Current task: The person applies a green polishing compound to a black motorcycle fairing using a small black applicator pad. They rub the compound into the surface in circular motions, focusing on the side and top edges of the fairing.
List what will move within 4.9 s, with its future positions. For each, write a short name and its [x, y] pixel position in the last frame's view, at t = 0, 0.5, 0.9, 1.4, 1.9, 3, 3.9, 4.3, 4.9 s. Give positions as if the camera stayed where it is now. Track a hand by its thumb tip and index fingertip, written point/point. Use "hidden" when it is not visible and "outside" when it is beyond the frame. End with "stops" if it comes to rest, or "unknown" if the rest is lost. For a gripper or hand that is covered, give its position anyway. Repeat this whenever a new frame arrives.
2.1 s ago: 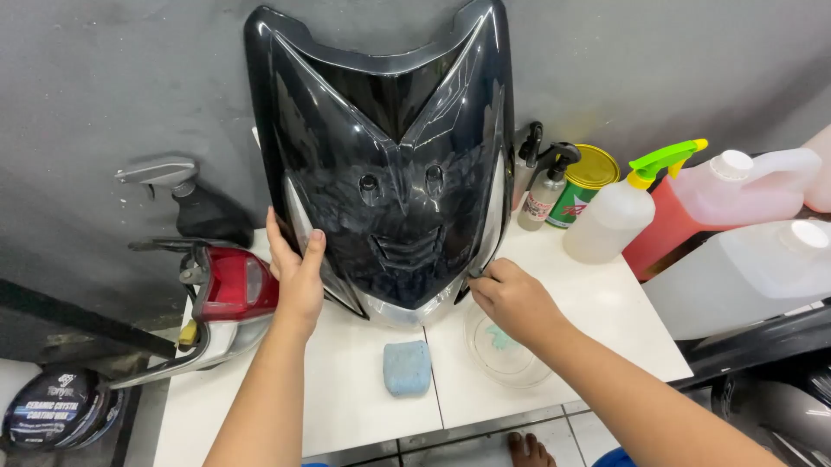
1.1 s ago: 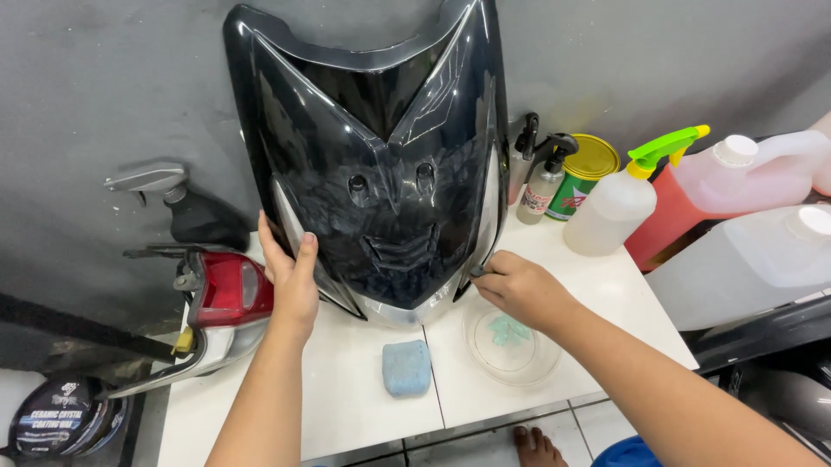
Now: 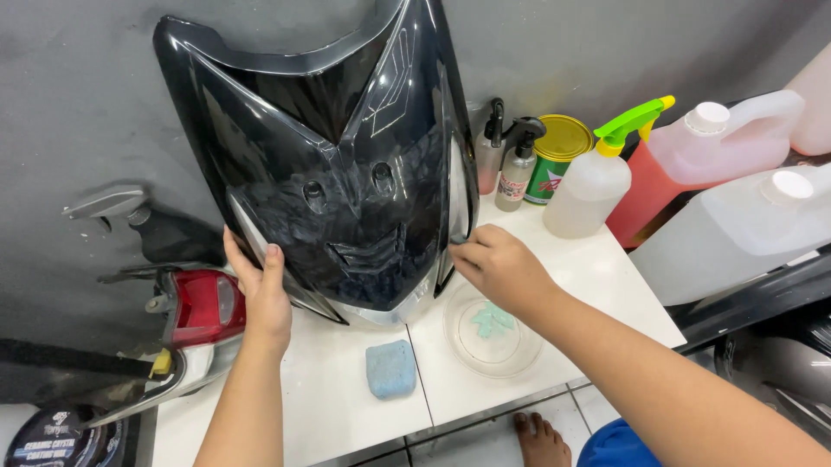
small black applicator pad: [458, 240] [465, 239] [482, 267] [485, 241] [479, 198] [481, 200] [492, 316] stops
right hand: [455, 255]/[455, 252] [462, 254]/[461, 250] [467, 253]/[466, 247] [473, 228]/[472, 220] [459, 194]/[457, 189] [466, 182]/[463, 175] [494, 327]/[484, 318] [502, 330]/[491, 322] [504, 329]/[493, 322]

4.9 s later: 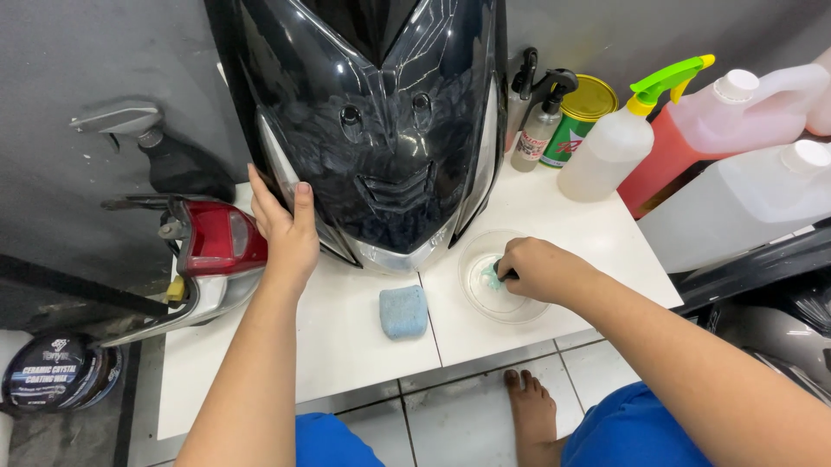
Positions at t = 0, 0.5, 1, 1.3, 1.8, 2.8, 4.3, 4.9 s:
small black applicator pad: [505, 271] [511, 265] [418, 266] [371, 267] [325, 265] [265, 184] [286, 190] [268, 149]
left hand: [300, 180]/[248, 166] [299, 183]/[247, 167] [345, 246]/[345, 223] [358, 281]/[348, 250] [311, 253]/[309, 248] [269, 181]/[274, 169] [287, 189]/[285, 177] [265, 141]/[264, 139]
right hand: [516, 282]/[504, 276] [494, 265]/[484, 259] [410, 252]/[401, 242] [363, 248]/[347, 243] [324, 232]/[319, 252] [548, 119]/[533, 121] [524, 113]/[506, 110] [529, 111]/[508, 113]

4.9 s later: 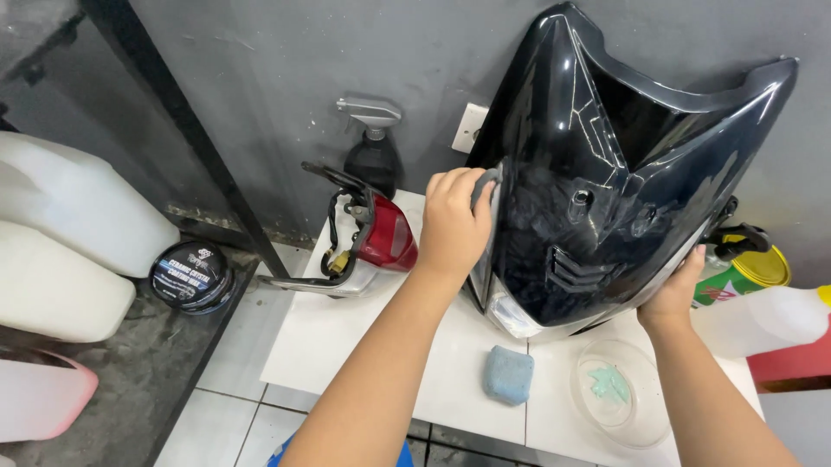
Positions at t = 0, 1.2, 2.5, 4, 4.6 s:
small black applicator pad: [484, 187] [487, 205] [497, 221] [467, 234] [471, 245]
left hand: [489, 180]/[484, 177] [490, 202]/[487, 197] [484, 226]/[492, 216] [474, 232]/[473, 219] [475, 241]/[476, 228]

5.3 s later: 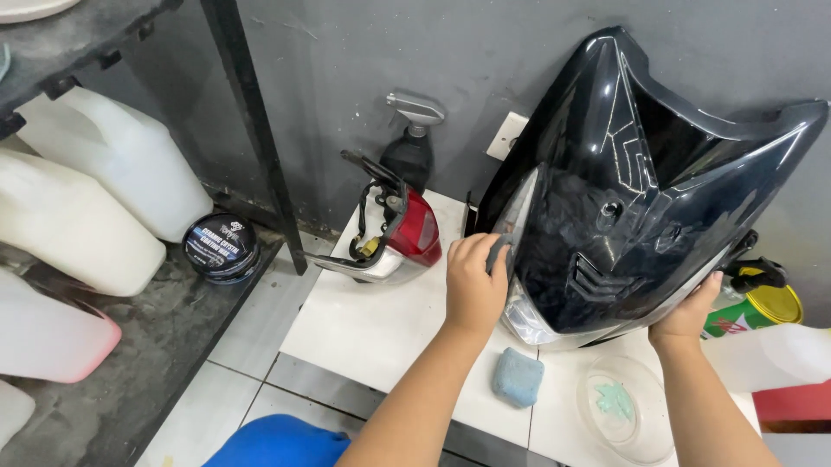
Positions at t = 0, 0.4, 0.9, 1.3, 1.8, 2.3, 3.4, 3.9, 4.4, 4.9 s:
small black applicator pad: [499, 250] [509, 265] [508, 262] [492, 255] [488, 253] [491, 270] [506, 280] [500, 291] [495, 294] [479, 273]
left hand: [504, 245]/[500, 238] [511, 259]/[510, 252] [513, 256]/[509, 249] [495, 251]/[490, 240] [490, 250]/[490, 239] [495, 265]/[491, 255] [507, 275]/[507, 267] [503, 286]/[501, 275] [500, 291]/[498, 281] [485, 271]/[485, 262]

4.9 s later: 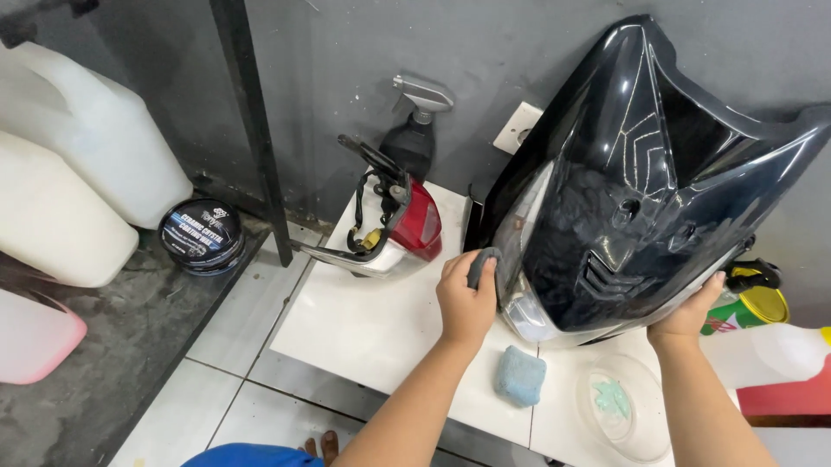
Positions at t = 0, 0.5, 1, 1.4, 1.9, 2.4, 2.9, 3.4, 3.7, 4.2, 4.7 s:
small black applicator pad: [482, 265] [482, 264] [488, 287] [498, 296] [504, 310] [492, 306] [501, 269] [505, 269] [502, 262] [509, 243] [523, 244]
left hand: [489, 262]/[488, 253] [487, 258]/[484, 253] [494, 279]/[492, 276] [504, 285]/[501, 287] [508, 305]/[505, 300] [498, 301]/[495, 294] [507, 262]/[506, 262] [511, 260]/[510, 260] [509, 253]/[505, 248] [511, 237]/[510, 226] [525, 235]/[522, 231]

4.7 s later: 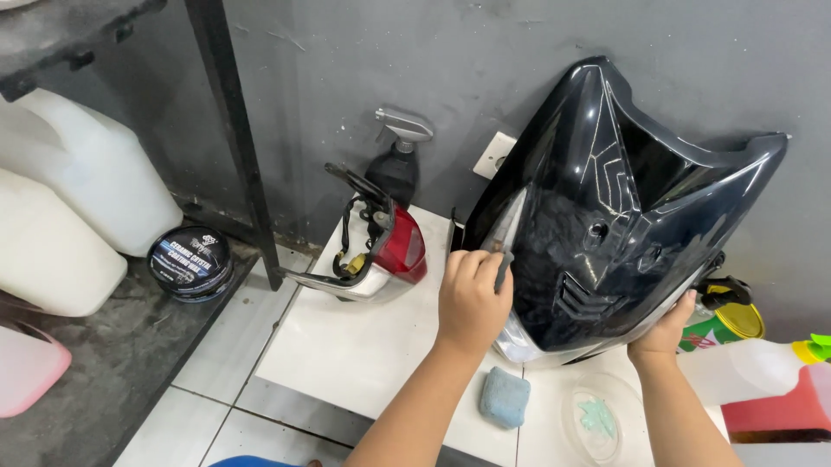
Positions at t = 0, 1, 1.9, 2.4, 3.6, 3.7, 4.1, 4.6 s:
small black applicator pad: [503, 270] [492, 239] [486, 231] [452, 219] [463, 237] [459, 235] stops
left hand: [503, 261]/[500, 258] [500, 237]/[494, 229] [494, 230]/[493, 223] [460, 218]/[455, 210] [470, 237]/[466, 226] [464, 234]/[464, 229] [454, 238]/[453, 235] [458, 232]/[458, 230]

